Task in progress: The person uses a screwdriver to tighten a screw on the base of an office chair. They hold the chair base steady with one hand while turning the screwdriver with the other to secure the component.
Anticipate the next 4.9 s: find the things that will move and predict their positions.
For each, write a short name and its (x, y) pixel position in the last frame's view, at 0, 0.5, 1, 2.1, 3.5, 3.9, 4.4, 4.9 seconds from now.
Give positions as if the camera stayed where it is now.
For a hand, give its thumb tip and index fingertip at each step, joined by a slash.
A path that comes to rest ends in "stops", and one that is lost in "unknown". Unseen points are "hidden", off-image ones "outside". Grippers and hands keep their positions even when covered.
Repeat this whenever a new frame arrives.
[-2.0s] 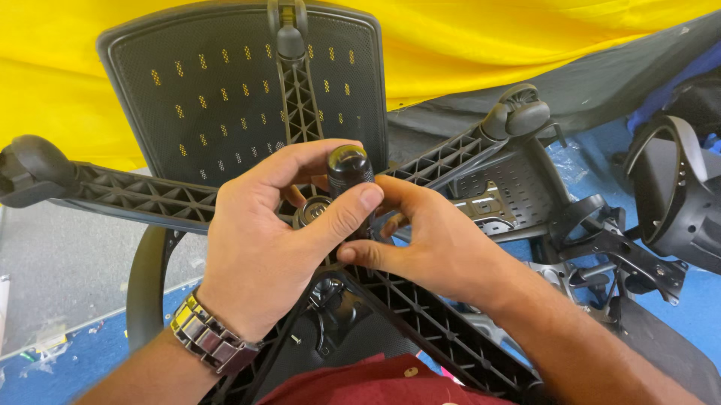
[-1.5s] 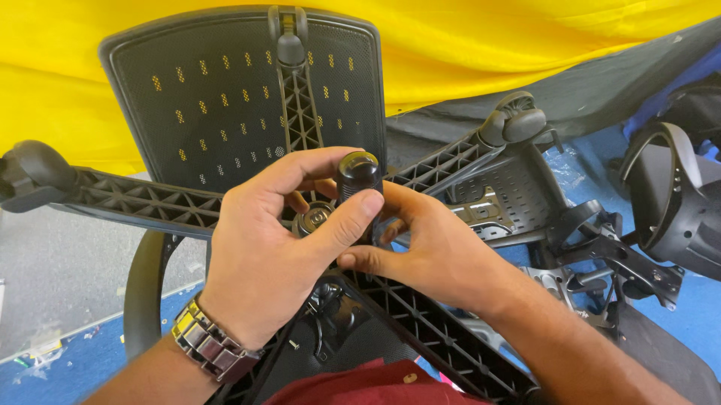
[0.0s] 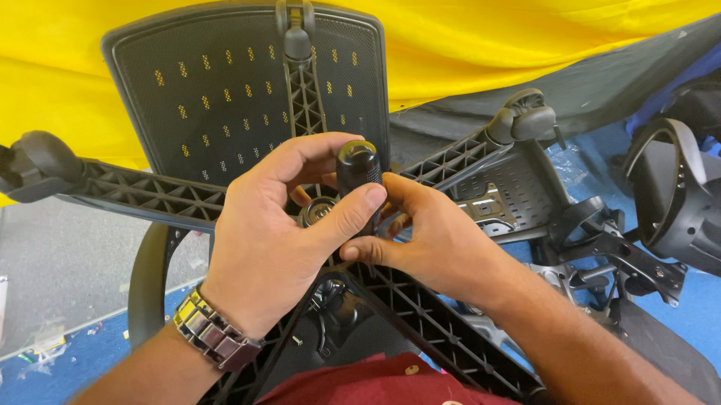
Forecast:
black-handled screwdriver: (360, 194) (357, 196) (355, 194) (399, 187) (422, 207) (420, 217) (422, 215) (419, 210)
left hand: (373, 199)/(356, 147) (377, 203)/(359, 150) (376, 200)/(352, 152) (396, 200)/(389, 155) (444, 220)/(420, 177) (453, 231)/(429, 183) (453, 232)/(438, 179) (441, 218)/(426, 166)
right hand: (344, 255)/(350, 202) (342, 254)/(345, 200) (349, 255)/(354, 211) (378, 230)/(366, 198) (418, 257)/(409, 231) (410, 265)/(406, 227) (411, 263)/(402, 230) (403, 257)/(400, 224)

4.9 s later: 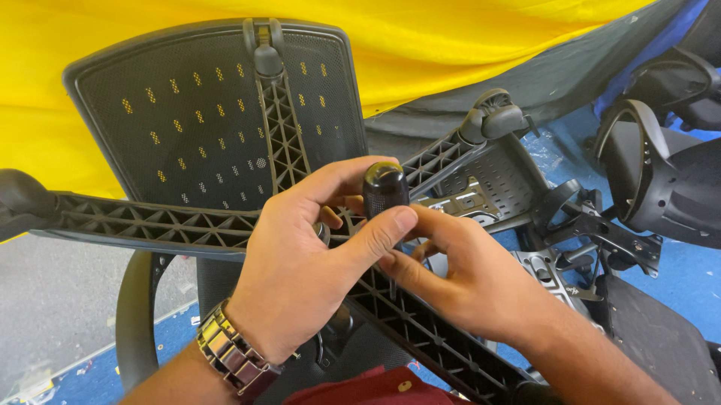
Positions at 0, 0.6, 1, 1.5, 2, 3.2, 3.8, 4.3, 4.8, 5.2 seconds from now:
left hand: (407, 223)/(391, 172) (409, 224)/(391, 169) (403, 222)/(391, 165) (404, 220)/(388, 169) (403, 221)/(385, 169) (391, 211)/(383, 163) (407, 218)/(389, 167) (410, 222)/(391, 171) stops
right hand: (376, 263)/(373, 230) (386, 269)/(382, 239) (376, 267)/(372, 240) (379, 266)/(381, 242) (374, 266)/(377, 227) (368, 261)/(368, 237) (379, 270)/(381, 243) (370, 274)/(374, 240) (368, 266)/(377, 229) (370, 267)/(378, 233)

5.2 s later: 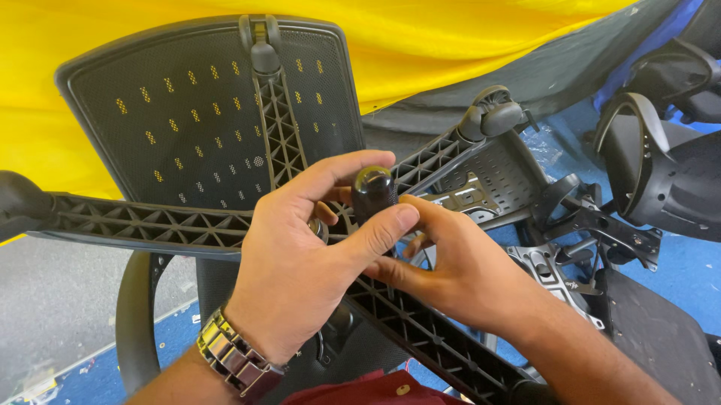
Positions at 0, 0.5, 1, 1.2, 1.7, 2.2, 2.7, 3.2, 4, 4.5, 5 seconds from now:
left hand: (405, 224)/(386, 167) (397, 212)/(380, 159) (397, 211)/(382, 159) (399, 214)/(388, 163) (392, 212)/(382, 167) (391, 211)/(377, 155) (393, 212)/(376, 161) (388, 207)/(375, 159) (386, 209)/(367, 158) (388, 211)/(368, 154) (386, 214)/(366, 171)
right hand: (366, 266)/(375, 231) (370, 261)/(365, 222) (366, 263)/(360, 233) (371, 271)/(372, 234) (367, 264)/(368, 233) (373, 264)/(374, 235) (364, 270)/(369, 234) (365, 265)/(371, 234) (364, 265)/(371, 227) (360, 265)/(370, 228) (360, 267)/(365, 231)

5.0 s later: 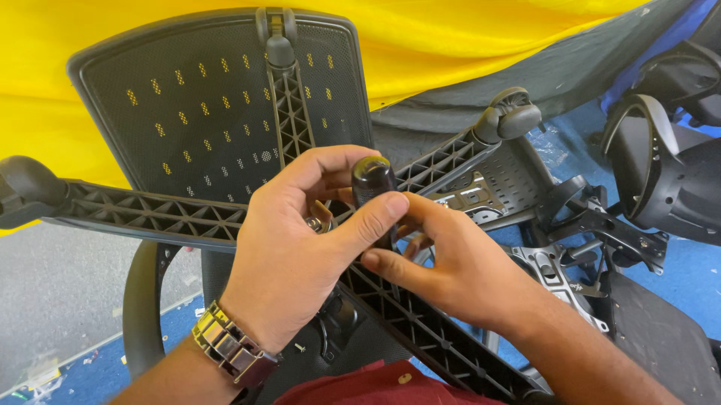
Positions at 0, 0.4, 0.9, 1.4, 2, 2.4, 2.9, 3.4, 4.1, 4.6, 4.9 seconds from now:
left hand: (394, 208)/(374, 165) (390, 204)/(379, 162) (399, 209)/(382, 155) (384, 207)/(376, 165) (394, 210)/(378, 165) (374, 202)/(365, 162) (393, 207)/(378, 163) (396, 208)/(378, 158) (407, 218)/(386, 161) (408, 223)/(385, 170) (389, 206)/(379, 159)
right hand: (366, 261)/(371, 226) (370, 265)/(376, 224) (367, 255)/(373, 225) (371, 255)/(372, 222) (368, 258)/(371, 230) (371, 254)/(371, 232) (366, 249)/(360, 215) (372, 253)/(373, 232) (372, 259)/(379, 233) (368, 257)/(367, 228) (375, 255)/(375, 232)

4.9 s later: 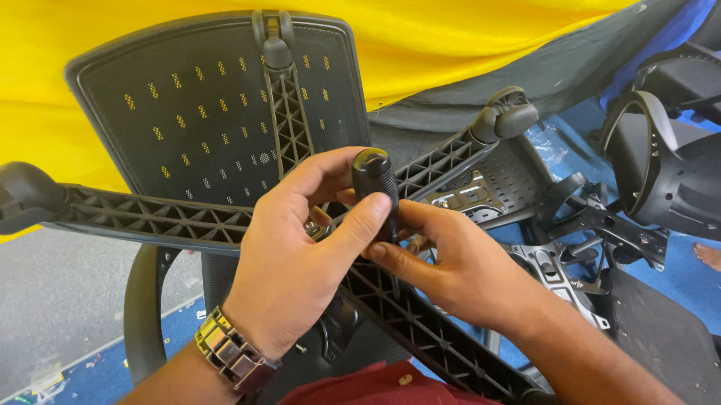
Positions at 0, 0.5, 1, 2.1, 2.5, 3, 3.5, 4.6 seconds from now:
left hand: (384, 207)/(374, 161) (393, 215)/(370, 168) (394, 212)/(370, 158) (394, 206)/(369, 168) (395, 212)/(380, 163) (398, 212)/(378, 155) (398, 217)/(376, 166) (395, 204)/(374, 154)
right hand: (372, 257)/(373, 233) (363, 270)/(370, 241) (367, 263)/(368, 232) (372, 260)/(370, 229) (364, 266)/(372, 230) (370, 262)/(376, 225) (367, 263)/(376, 233) (369, 257)/(364, 225)

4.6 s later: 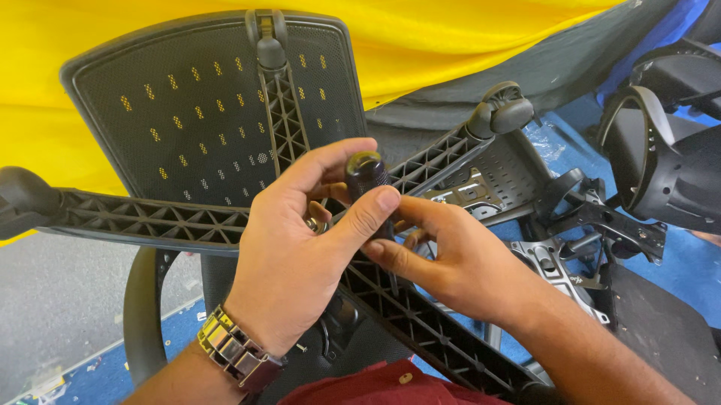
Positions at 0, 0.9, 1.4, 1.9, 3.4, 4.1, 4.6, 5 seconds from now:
left hand: (392, 201)/(371, 152) (388, 196)/(372, 151) (384, 194)/(373, 153) (388, 201)/(375, 156) (394, 202)/(380, 160) (387, 188)/(380, 149) (366, 186)/(373, 142) (385, 192)/(373, 156)
right hand: (367, 255)/(362, 223) (370, 252)/(367, 223) (371, 248)/(370, 226) (372, 256)/(371, 232) (366, 269)/(373, 226) (373, 250)/(380, 238) (372, 248)/(368, 233) (367, 249)/(366, 226)

